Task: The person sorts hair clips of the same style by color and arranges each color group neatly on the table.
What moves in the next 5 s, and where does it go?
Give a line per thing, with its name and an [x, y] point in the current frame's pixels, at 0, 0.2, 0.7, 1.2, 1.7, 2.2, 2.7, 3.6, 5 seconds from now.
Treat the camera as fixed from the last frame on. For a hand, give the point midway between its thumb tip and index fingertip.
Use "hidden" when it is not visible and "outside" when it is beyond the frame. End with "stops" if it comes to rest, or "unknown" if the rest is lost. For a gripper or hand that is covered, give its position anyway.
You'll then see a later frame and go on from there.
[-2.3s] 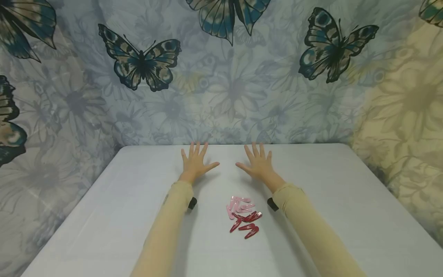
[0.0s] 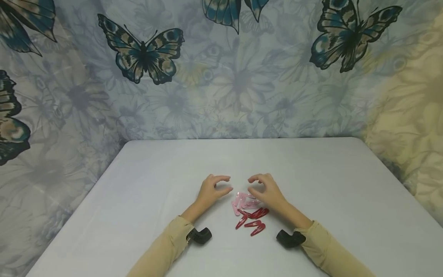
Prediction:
pink snap hair clip: [237, 199] [237, 199] [237, 199] [237, 199] [237, 199] [237, 200] [236, 199] [235, 197] [222, 187]
left hand: [236, 184] [239, 187] [242, 193] [244, 194] [244, 195] [243, 195] [243, 194] [241, 192] [227, 181]
right hand: [254, 187] [254, 190] [252, 198] stops

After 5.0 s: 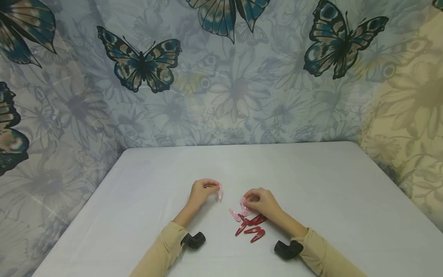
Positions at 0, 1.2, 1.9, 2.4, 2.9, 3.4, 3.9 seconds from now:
pink snap hair clip: [220, 192] [200, 185] [186, 178] [180, 177] stops
left hand: [225, 186] [207, 179] [192, 173] [186, 172] stops

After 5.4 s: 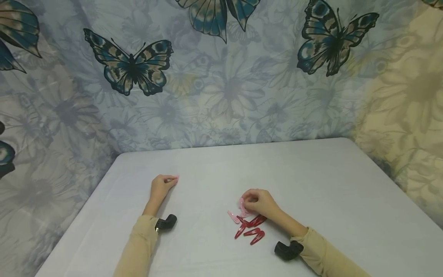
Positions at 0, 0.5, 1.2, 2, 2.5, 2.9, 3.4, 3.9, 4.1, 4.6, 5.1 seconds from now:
pink snap hair clip: [242, 204] [243, 201] [237, 200] [231, 193] [219, 187] [207, 182] [192, 179] [189, 177] [187, 179] stops
right hand: [250, 203] [252, 198] [242, 197] [236, 191] [223, 184] [212, 179] [197, 177] [194, 174] [193, 175] stops

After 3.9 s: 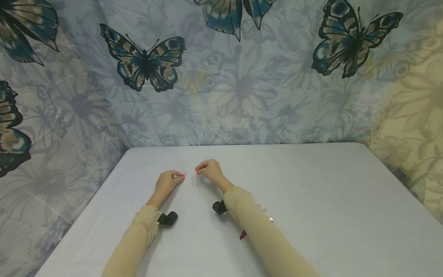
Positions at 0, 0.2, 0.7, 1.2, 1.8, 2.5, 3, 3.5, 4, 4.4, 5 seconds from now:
right hand: [202, 172] [201, 173] [199, 175] [199, 176] [198, 175] [196, 176] [196, 177] [197, 177] [200, 171] [202, 167] [213, 163]

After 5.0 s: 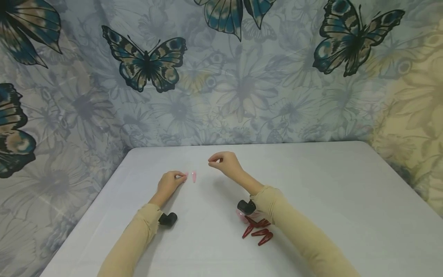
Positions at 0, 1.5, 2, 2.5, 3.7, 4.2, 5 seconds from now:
pink snap hair clip: hidden [254, 207] [254, 207] [256, 208] [259, 206] [259, 205] [253, 190]
right hand: [215, 163] [262, 202] [264, 208] [263, 210] [265, 206] [264, 204] [258, 185]

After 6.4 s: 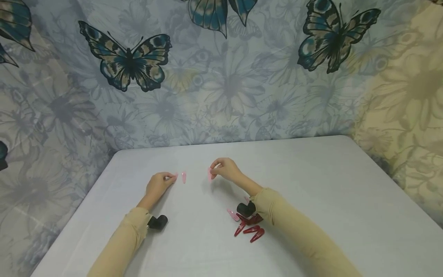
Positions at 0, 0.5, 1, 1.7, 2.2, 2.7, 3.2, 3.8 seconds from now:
pink snap hair clip: [210, 174] [202, 173] [195, 175] stops
right hand: [215, 172] [208, 169] [202, 171] stops

